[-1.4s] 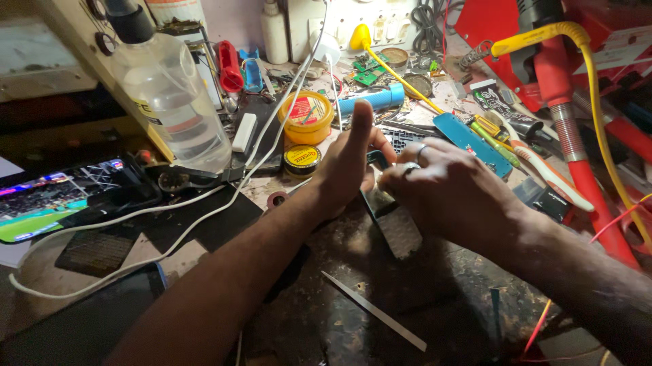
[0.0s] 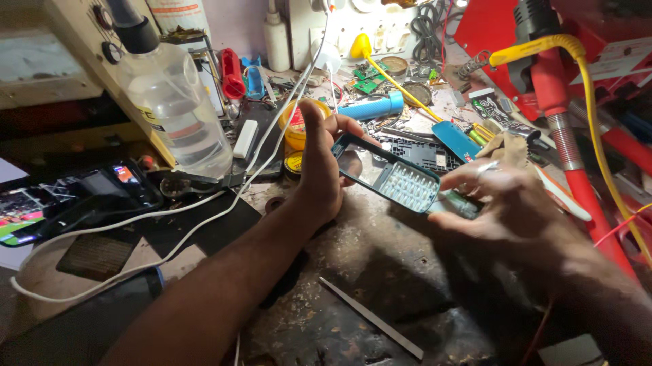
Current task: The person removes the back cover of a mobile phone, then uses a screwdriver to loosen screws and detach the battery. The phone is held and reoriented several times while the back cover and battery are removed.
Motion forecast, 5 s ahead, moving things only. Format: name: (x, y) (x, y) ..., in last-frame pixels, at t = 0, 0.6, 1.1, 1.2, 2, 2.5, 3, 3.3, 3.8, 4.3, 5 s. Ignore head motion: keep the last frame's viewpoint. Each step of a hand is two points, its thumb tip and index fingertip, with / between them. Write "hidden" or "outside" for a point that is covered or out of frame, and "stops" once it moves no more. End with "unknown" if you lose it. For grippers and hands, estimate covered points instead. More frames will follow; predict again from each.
teal phone front housing: (387, 175) (385, 193) (390, 195) (394, 194) (401, 186) (402, 178) (401, 177) (399, 169) (407, 165) (406, 164) (419, 178)
green phone circuit board with screen: hidden (472, 285) (476, 279) (455, 241) (399, 184) (400, 176) (400, 174) (399, 169) (407, 166) (406, 166) (417, 180)
left hand: (301, 105)/(354, 133) (333, 111)/(374, 156) (338, 110)/(379, 157) (333, 108)/(380, 155) (344, 118)/(385, 135) (400, 167)/(388, 124) (398, 173)/(388, 135) (394, 163)/(388, 127) (392, 158)/(395, 137) (394, 160)/(394, 143) (409, 183)/(409, 162)
right hand: (444, 218)/(451, 186) (521, 270)/(438, 262) (521, 271)/(440, 267) (472, 259)/(457, 225) (399, 215)/(403, 180) (410, 202)/(407, 168) (405, 207)/(398, 169) (415, 198)/(412, 159) (453, 162)/(427, 155) (437, 172)/(427, 156) (424, 189)/(422, 173)

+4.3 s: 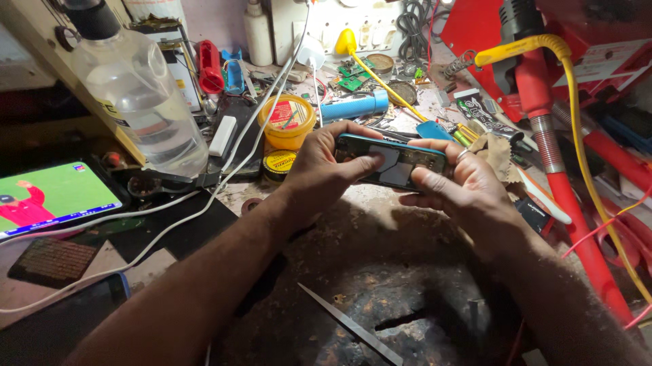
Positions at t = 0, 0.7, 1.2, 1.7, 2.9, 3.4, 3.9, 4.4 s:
teal phone front housing: (391, 164) (404, 178) (405, 177) (401, 172) (404, 166) (401, 171) (397, 188) (392, 189)
green phone circuit board with screen: (391, 166) (402, 180) (403, 180) (401, 172) (404, 166) (401, 171) (397, 188) (392, 189)
left hand: (379, 160)/(379, 143) (394, 184)/(394, 162) (393, 182)/(389, 159) (391, 163)/(393, 141) (389, 162)/(400, 160) (383, 161)/(386, 166) (391, 166)/(378, 181) (389, 163)/(376, 178)
right hand: (421, 172)/(412, 156) (409, 189)/(408, 173) (406, 184)/(406, 171) (408, 180)/(403, 164) (400, 151)/(395, 140) (399, 147)/(397, 141) (408, 143)/(397, 138) (403, 146)/(391, 142)

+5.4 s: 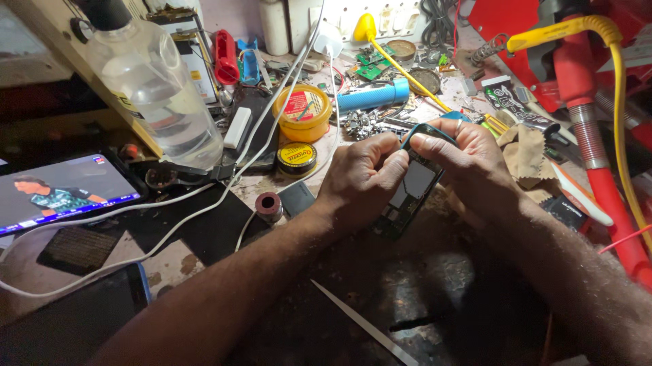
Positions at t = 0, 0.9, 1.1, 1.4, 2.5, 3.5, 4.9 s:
teal phone front housing: (413, 183) (426, 135) (389, 111) (356, 121) (372, 123) (393, 126) (465, 92)
green phone circuit board with screen: (413, 185) (426, 139) (389, 111) (356, 121) (372, 123) hidden hidden
black phone rear frame: (396, 130) (396, 130) (396, 130) (396, 130) (435, 97) (402, 126) (467, 88)
left hand: (404, 155)/(392, 168) (404, 153)/(408, 142) (380, 127)/(381, 119) (367, 133)/(360, 107) (352, 105)/(339, 62) (398, 138)/(370, 77) (382, 127)/(386, 125)
right hand: (420, 141)/(411, 140) (424, 134)/(439, 104) (485, 80)/(505, 51) (440, 137)/(444, 126) (461, 104)/(449, 95) (407, 174)/(410, 122) (453, 121)/(490, 74)

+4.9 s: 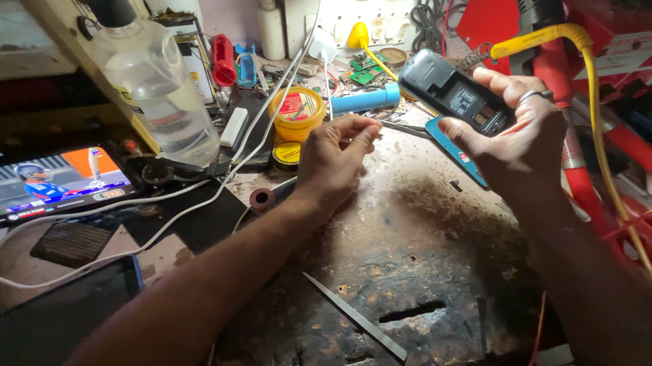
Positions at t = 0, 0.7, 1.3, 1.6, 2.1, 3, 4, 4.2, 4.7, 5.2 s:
teal phone front housing: (453, 98) (409, 132) (395, 135) (392, 145) (400, 147) (389, 132) (377, 136) (374, 135) (375, 140) (397, 105)
black phone rear frame: (455, 94) (411, 130) (395, 139) (392, 149) (399, 152) (389, 131) (378, 135) (376, 134) (375, 140) (395, 104)
left hand: (375, 131)/(379, 130) (378, 113)/(384, 107) (369, 124)/(377, 123) (376, 132)/(379, 133) (385, 136)/(387, 135) (376, 130)/(363, 108) (344, 102)/(362, 112) (346, 105)/(361, 114) (358, 114)/(351, 97) (384, 139)/(390, 123)
right hand: (443, 125)/(477, 81) (412, 164)/(428, 101) (446, 116)/(421, 122) (425, 137)/(408, 136) (422, 139)/(411, 135) (424, 142)/(413, 129) (429, 127)/(404, 142) (424, 129)/(404, 147) (401, 173)/(382, 172) (407, 147)/(396, 138)

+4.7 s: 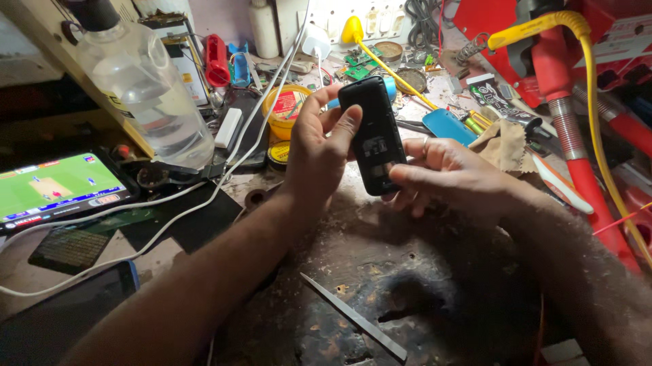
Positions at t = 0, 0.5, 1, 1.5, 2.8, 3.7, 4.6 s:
teal phone front housing: (373, 136) (395, 99) (418, 112) (415, 116) (415, 115) (413, 137) (406, 140)
black phone rear frame: (373, 136) (393, 99) (418, 116) (415, 120) (416, 120) (413, 143) (407, 145)
left hand: (355, 110)/(348, 93) (383, 135)/(388, 118) (391, 140)/(385, 119) (388, 145)/(385, 122) (381, 128)/(382, 105) (393, 134)/(395, 125) (391, 132)/(392, 125)
right hand: (401, 169)/(382, 168) (406, 142)/(394, 133) (443, 107)/(451, 87) (438, 113)/(451, 94) (432, 126)/(436, 110) (424, 133)/(426, 125) (419, 136)/(421, 124)

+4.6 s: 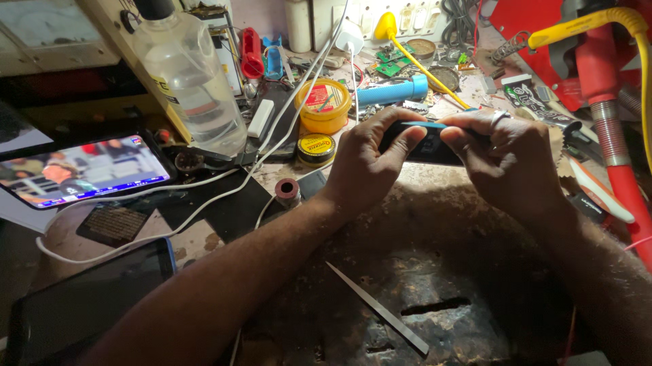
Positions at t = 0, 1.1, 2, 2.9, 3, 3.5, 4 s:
teal phone front housing: (433, 139) (441, 133) (413, 173) (427, 198) stops
black phone rear frame: (433, 144) (443, 133) (414, 169) (429, 193) stops
beige cleaning cloth: (554, 142) (554, 142) (554, 142) (502, 113) (467, 94) (406, 126) (406, 126)
left hand: (418, 131)/(419, 123) (438, 181)/(430, 130) (409, 122)/(403, 114) (423, 225)/(418, 170) (423, 226)/(417, 172) (418, 233)/(415, 174) (419, 225)/(413, 180)
right hand: (446, 136)/(449, 124) (469, 122)/(478, 83) (426, 158)/(411, 147) (524, 89)/(514, 85) (491, 101)/(481, 88) (499, 109)/(500, 100) (506, 142)/(511, 133)

